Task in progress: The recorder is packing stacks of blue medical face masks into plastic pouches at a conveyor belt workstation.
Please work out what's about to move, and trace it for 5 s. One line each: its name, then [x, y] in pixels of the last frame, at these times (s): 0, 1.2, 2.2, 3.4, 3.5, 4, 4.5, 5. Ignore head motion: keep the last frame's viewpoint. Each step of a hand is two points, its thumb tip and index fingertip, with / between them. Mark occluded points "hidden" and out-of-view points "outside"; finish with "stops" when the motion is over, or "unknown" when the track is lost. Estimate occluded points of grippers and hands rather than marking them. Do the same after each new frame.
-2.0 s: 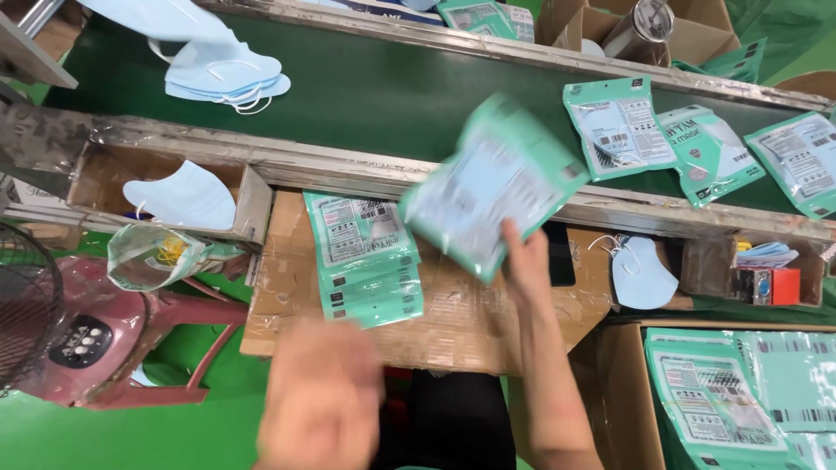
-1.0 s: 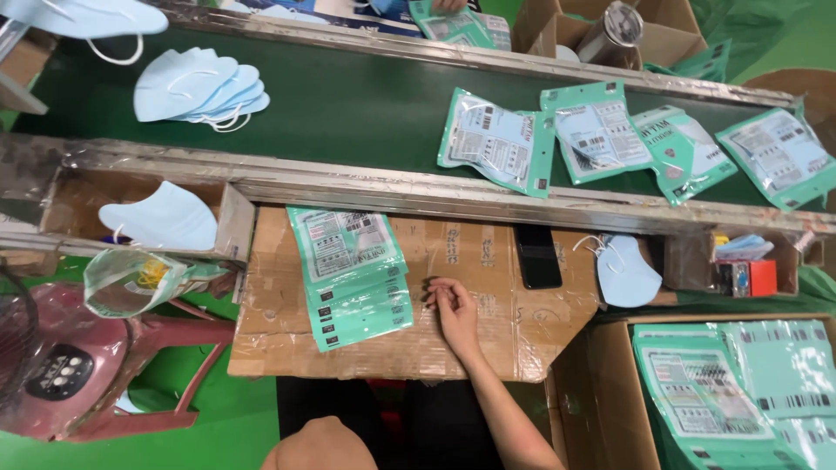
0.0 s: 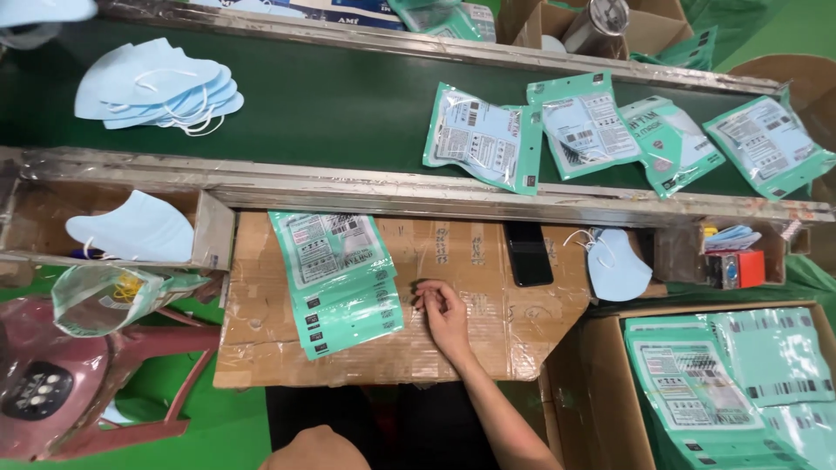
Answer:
green plastic mask pouch: [332, 251] [332, 251] [332, 251] [332, 251] [332, 251] [332, 251] [320, 249] [314, 245]
stack of blue face masks: [163, 89] [254, 99] [466, 300] [481, 303] [477, 311] [477, 303] [447, 291] [350, 302]
left hand: [394, 469]/[375, 452] [288, 129]/[234, 56] [460, 340]/[440, 260] [473, 342]/[456, 282] [477, 346]/[451, 275] [472, 321]/[452, 275] [333, 288]/[335, 280] [344, 281]/[346, 266]
right hand: [425, 293]/[419, 287] [423, 296]/[416, 294] [482, 335]/[486, 297] [469, 338]/[514, 277] [469, 338]/[512, 281] [493, 325]/[493, 304] [478, 284]/[475, 266] [395, 277]/[388, 264]

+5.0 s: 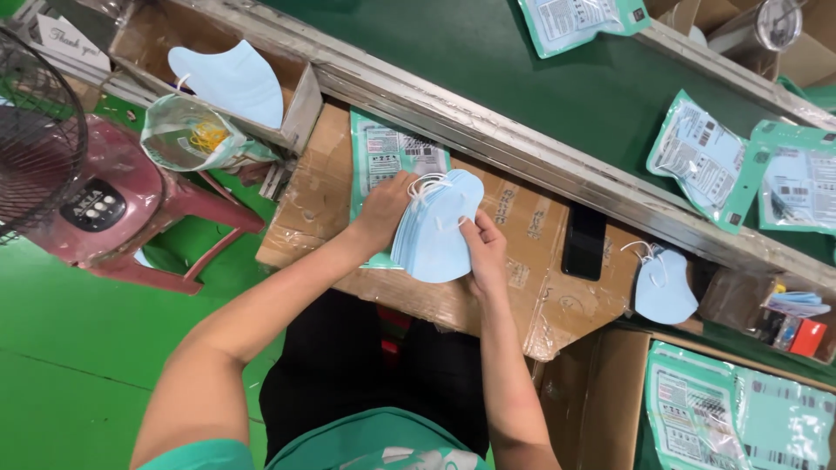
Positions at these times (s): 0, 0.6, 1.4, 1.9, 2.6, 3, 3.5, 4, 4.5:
green plastic mask pouch: [398, 163] [462, 193] [467, 199] [509, 275] [540, 309] [524, 330] [535, 331] [546, 337] [549, 255]
stack of blue face masks: [438, 226] [463, 259] [485, 221] [496, 282] [507, 302] [480, 328] hidden hidden hidden
left hand: [413, 208]/[419, 194] [459, 253]/[463, 245] [464, 266]/[462, 249] [497, 286]/[508, 246] [471, 281]/[477, 273] [469, 288]/[472, 283] [479, 306]/[484, 300] [489, 318]/[490, 314] [516, 194]/[522, 179]
right hand: [463, 221]/[458, 206] [478, 252]/[490, 243] [488, 264]/[481, 259] [503, 300]/[518, 292] [558, 299]/[561, 297] [525, 299]/[525, 306] [503, 318]/[511, 314] [494, 326]/[501, 313] [525, 262]/[527, 250]

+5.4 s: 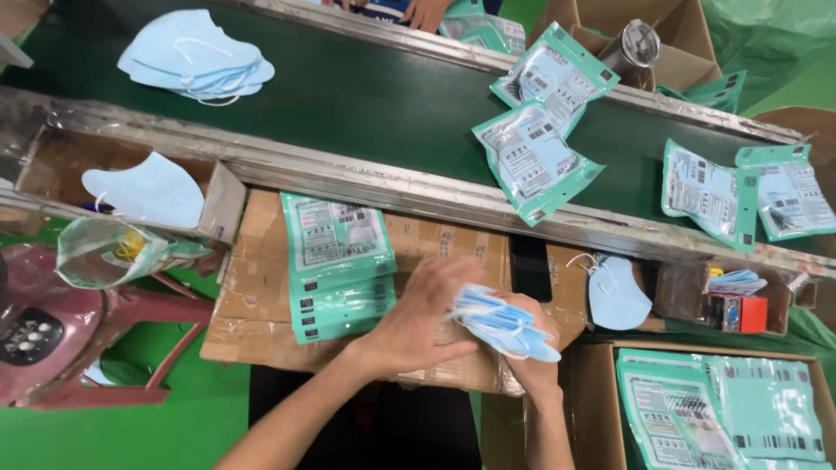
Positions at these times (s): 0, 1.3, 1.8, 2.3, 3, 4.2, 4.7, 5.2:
green plastic mask pouch: [337, 238] [337, 238] [325, 244] [329, 266] [383, 255] [401, 287] [411, 322] [427, 317]
stack of blue face masks: [503, 324] [464, 312] [419, 288] [373, 319] [397, 309] [400, 289] hidden hidden
left hand: [479, 345]/[492, 291] [454, 332]/[441, 286] [339, 286]/[345, 275] [355, 289]/[356, 283] [395, 313]/[391, 297] [434, 372]/[440, 369] [425, 307]/[426, 294] [388, 294]/[393, 296]
right hand: [483, 330]/[499, 299] [485, 333]/[490, 310] [447, 276]/[441, 256] [398, 304]/[402, 301] [424, 293]/[444, 274] [435, 326]/[432, 319] [463, 331]/[452, 316] [489, 310]/[517, 292]

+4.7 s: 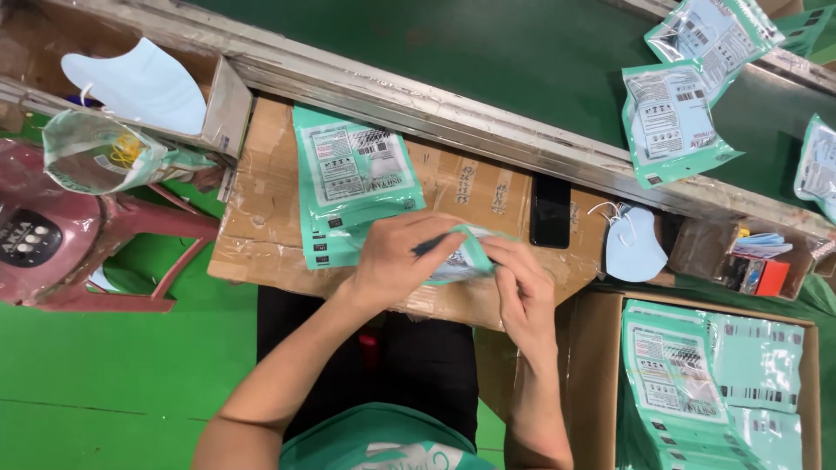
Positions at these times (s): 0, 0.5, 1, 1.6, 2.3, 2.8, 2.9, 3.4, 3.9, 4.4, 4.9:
green plastic mask pouch: [451, 255] [464, 250] [471, 273] [456, 282] [614, 118] [597, 96] stops
green plastic mask pouch: [358, 164] [358, 164] [358, 164] [358, 164] [358, 164] [358, 164] [358, 164] [358, 164] [358, 164] [361, 170] [355, 181]
stack of blue face masks: hidden hidden hidden hidden outside [478, 145] [519, 232] [503, 261] [498, 277] [520, 236] [407, 232]
left hand: [459, 237]/[461, 223] [414, 218]/[417, 221] [434, 248]/[430, 238] [447, 271]/[442, 256] [381, 49]/outside [482, 178]/[503, 164] [515, 260]/[544, 248] [485, 306]/[477, 213] [480, 287]/[480, 227] [387, 227]/[397, 209] [374, 211]/[382, 201]
right hand: [495, 265]/[485, 248] [526, 245]/[562, 228] [538, 244]/[534, 253] [492, 262]/[490, 262] [594, 183]/[582, 177] [532, 221]/[572, 179] [528, 247]/[554, 214] [501, 274]/[533, 235] [472, 291]/[536, 242] [538, 242]/[538, 224] [423, 218]/[436, 194]

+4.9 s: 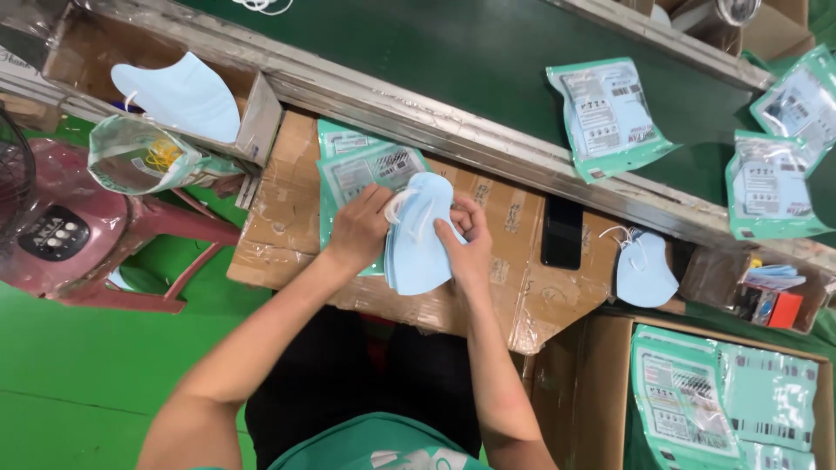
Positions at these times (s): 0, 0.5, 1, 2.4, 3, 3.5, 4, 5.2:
green plastic mask pouch: [372, 183] [421, 188] [438, 200] [468, 293] [452, 310] [468, 346] [465, 405] [467, 440]
stack of blue face masks: [421, 235] [446, 251] [463, 241] hidden hidden hidden hidden hidden
left hand: [390, 213]/[398, 203] [431, 265]/[442, 250] [444, 252]/[437, 235] [410, 263]/[411, 260] [385, 263]/[384, 255] [402, 300]/[409, 295] [394, 337]/[396, 333] [395, 360]/[394, 352]
right hand: [437, 222]/[450, 199] [453, 238]/[463, 226] [488, 232]/[513, 218] [511, 271]/[510, 272] [497, 299]/[505, 293] [487, 334]/[502, 332] [472, 387]/[483, 382] [462, 411]/[470, 404]

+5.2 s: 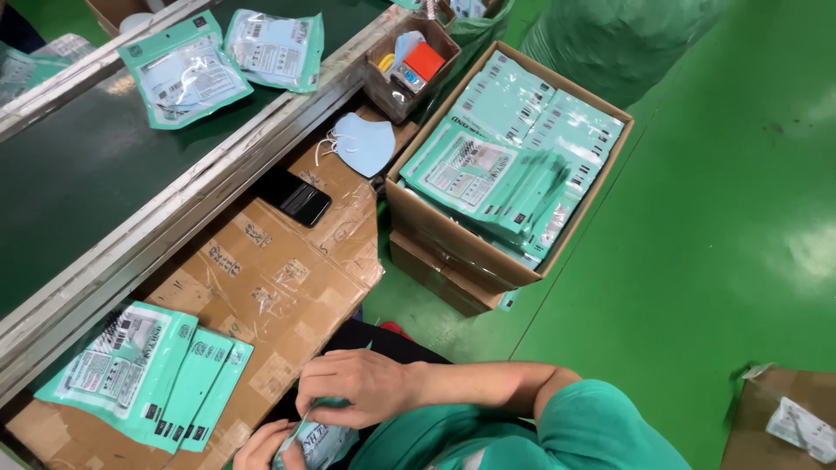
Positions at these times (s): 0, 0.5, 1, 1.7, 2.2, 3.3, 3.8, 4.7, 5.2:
green plastic mask pouch: [317, 441] [273, 416] [229, 390] [181, 90] stops
green plastic mask pouch: [120, 363] [120, 363] [120, 363] [89, 376] [55, 389] [55, 389] [55, 389] [64, 394] [62, 391]
stack of empty green pouches: [196, 389] [196, 389] [196, 389] [181, 397] [163, 417] stops
stack of blue face masks: hidden hidden hidden hidden outside [180, 335] [222, 325] [140, 390] [131, 407]
right hand: [314, 420]/[309, 411] [298, 375]/[299, 361] [294, 373]/[284, 354] [169, 345]/[162, 306] [221, 296]/[206, 298] [283, 316]/[244, 275] [289, 318]/[278, 248] [198, 327]/[185, 305] [206, 337]/[208, 319]

